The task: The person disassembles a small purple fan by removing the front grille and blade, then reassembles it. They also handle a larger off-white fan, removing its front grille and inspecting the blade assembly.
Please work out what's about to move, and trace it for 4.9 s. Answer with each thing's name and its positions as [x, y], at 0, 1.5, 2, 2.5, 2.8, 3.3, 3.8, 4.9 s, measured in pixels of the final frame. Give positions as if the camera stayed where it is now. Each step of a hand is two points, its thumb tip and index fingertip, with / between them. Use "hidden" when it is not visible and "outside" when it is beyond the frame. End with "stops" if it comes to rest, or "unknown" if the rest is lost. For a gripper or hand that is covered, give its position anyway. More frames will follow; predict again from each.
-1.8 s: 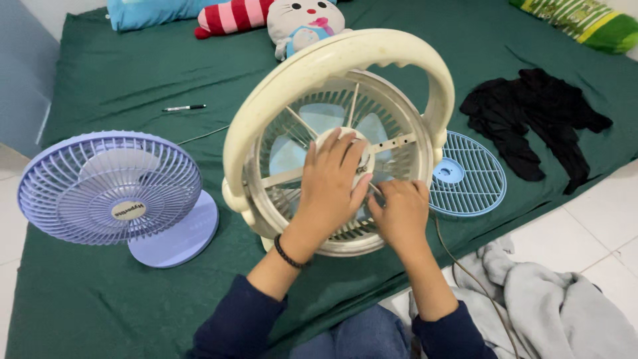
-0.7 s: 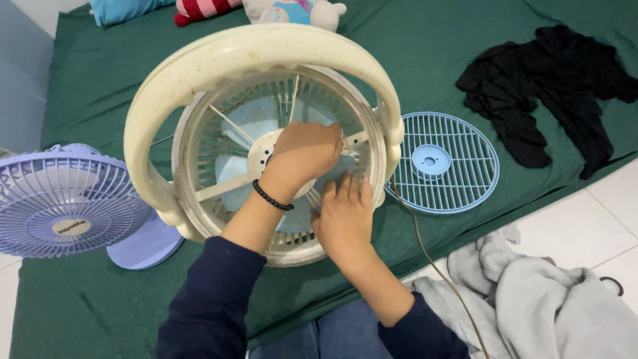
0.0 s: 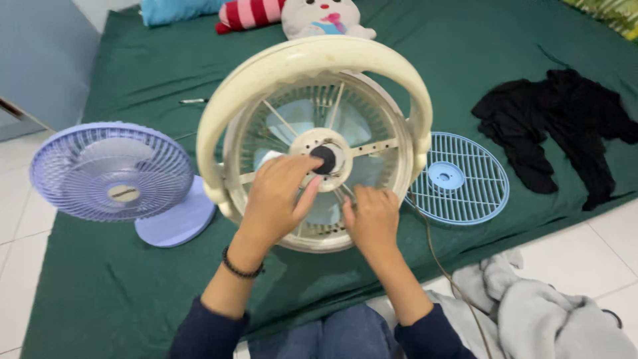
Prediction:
small purple desk fan: [122, 182] [146, 194] [140, 233] [149, 225] [157, 220] [143, 222] [151, 205] [100, 237]
left hand: [317, 182]/[317, 165] [96, 223]/[109, 207] [103, 273]/[89, 255] [152, 271]/[111, 254] [158, 269]/[123, 252] [146, 268]/[126, 246] [142, 252]/[122, 233] [136, 250]/[58, 223]
right hand: [346, 200]/[355, 192] [202, 182]/[214, 161] [212, 214]/[224, 189] [214, 210]/[225, 189] [217, 209]/[230, 188] [190, 237]/[216, 195] [195, 252]/[224, 209] [184, 252]/[212, 208]

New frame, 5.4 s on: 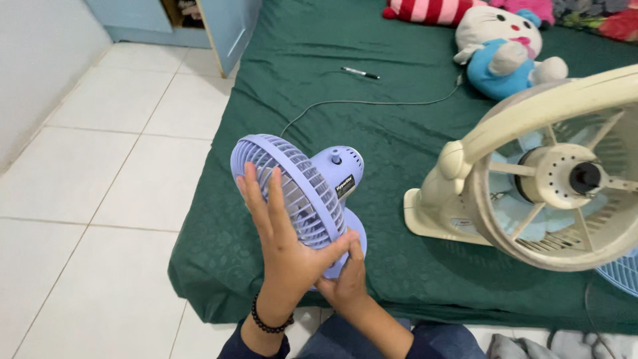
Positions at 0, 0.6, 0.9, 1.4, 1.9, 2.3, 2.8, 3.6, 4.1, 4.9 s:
small purple desk fan: [304, 199] [299, 202] [300, 206] [300, 204] [303, 206] [298, 205] [272, 203] [253, 195] [249, 187] [276, 206]
left hand: [352, 236]/[274, 173] [311, 230]/[245, 169] [306, 240]/[249, 173] [306, 247]/[258, 176] [308, 253]/[262, 180] [291, 244]/[239, 174] [231, 230]/[181, 164] [204, 212]/[167, 158] [194, 190]/[163, 143] [238, 243]/[196, 173]
right hand: [308, 264]/[347, 231] [332, 256]/[338, 231] [352, 182]/[353, 166] [339, 176]/[341, 167] [350, 185]/[348, 173] [374, 186]/[374, 170] [338, 197]/[336, 178] [301, 224]/[310, 208] [292, 211]/[303, 206] [349, 179]/[349, 173]

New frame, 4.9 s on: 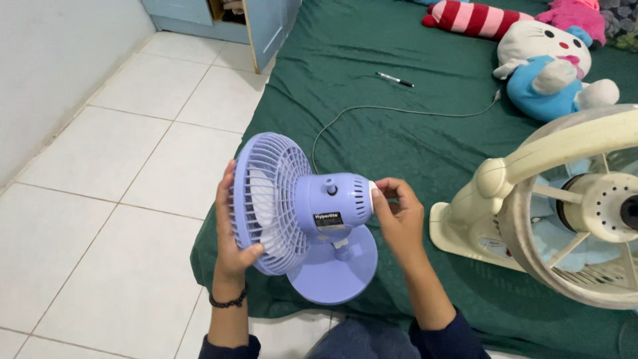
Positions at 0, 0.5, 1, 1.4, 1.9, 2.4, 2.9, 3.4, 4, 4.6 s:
small purple desk fan: [302, 211] [308, 214] [310, 217] [317, 216] [329, 216] [336, 214] [351, 218] [370, 201] [390, 197] [384, 197]
left hand: [264, 245]/[229, 171] [274, 251]/[241, 174] [275, 249]/[244, 173] [292, 248]/[261, 172] [319, 254]/[283, 177] [339, 265]/[306, 197] [329, 228]/[326, 180] [322, 194]/[304, 163] [330, 210]/[332, 189] [340, 232]/[335, 206]
right hand: [377, 192]/[377, 185] [381, 202]/[378, 198] [381, 202]/[376, 196] [391, 202]/[384, 200] [401, 197]/[393, 197] [403, 192]/[394, 194] [369, 231]/[398, 176] [435, 194]/[440, 153] [467, 188]/[471, 149] [462, 185]/[463, 147]

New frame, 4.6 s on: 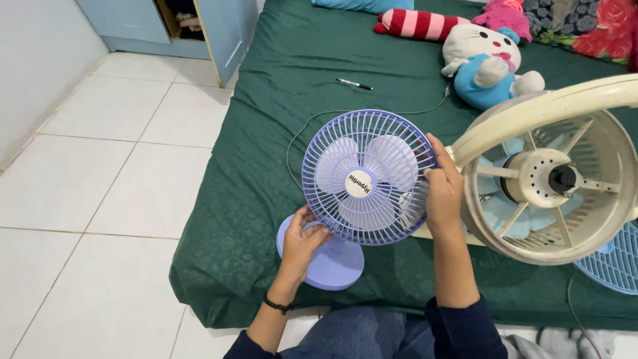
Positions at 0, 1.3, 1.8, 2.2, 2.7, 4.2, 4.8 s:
left hand: [326, 228]/[317, 204] [332, 221]/[324, 202] [335, 219]/[320, 198] [334, 217]/[319, 194] [334, 214]/[321, 193] [295, 201]/[295, 184] [307, 199]/[307, 181]
right hand: [430, 170]/[427, 137] [350, 215]/[393, 191] [367, 220]/[387, 200] [371, 225]/[383, 207] [377, 233]/[426, 215] [401, 212]/[443, 181] [418, 182]/[440, 148]

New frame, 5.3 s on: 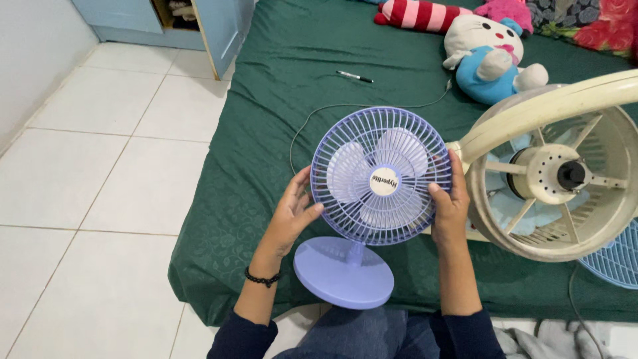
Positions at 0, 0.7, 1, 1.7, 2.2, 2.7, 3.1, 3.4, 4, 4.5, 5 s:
small purple desk fan: [375, 192] [375, 195] [376, 196] [383, 194] [383, 195] [383, 200] [382, 195] [381, 197] [376, 190] [362, 185] [379, 203]
left hand: [323, 208]/[312, 168] [333, 224]/[305, 177] [330, 228]/[307, 178] [335, 222]/[315, 175] [336, 224]/[317, 176] [338, 226]/[321, 181] [338, 228]/[323, 182] [339, 229]/[326, 185] [325, 218]/[314, 186] [305, 210]/[293, 179] [325, 208]/[321, 174]
right hand: [432, 186]/[449, 150] [429, 191]/[448, 151] [435, 191]/[450, 152] [343, 238]/[380, 176] [347, 241]/[380, 176] [381, 224]/[430, 183] [360, 238]/[408, 185] [344, 244]/[379, 184] [415, 209]/[452, 186] [406, 209]/[443, 172] [423, 209]/[443, 184]

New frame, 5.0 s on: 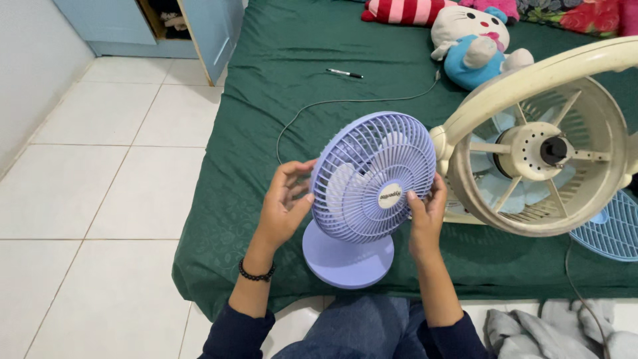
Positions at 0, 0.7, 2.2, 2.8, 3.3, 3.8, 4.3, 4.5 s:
small purple desk fan: [368, 190] [374, 193] [366, 209] [362, 207] [360, 205] [356, 210] [350, 205] [354, 203]
left hand: [315, 196]/[309, 164] [319, 217]/[320, 164] [315, 191]/[325, 158] [311, 185]/[321, 154] [309, 185]/[314, 156] [317, 179]/[329, 148] [336, 185]/[341, 155] [340, 179]/[349, 149]
right hand: [411, 195]/[430, 171] [325, 229]/[389, 161] [376, 199]/[435, 152] [360, 199]/[412, 150] [360, 194]/[412, 144] [354, 200]/[402, 149] [345, 208]/[382, 158] [338, 210]/[375, 157]

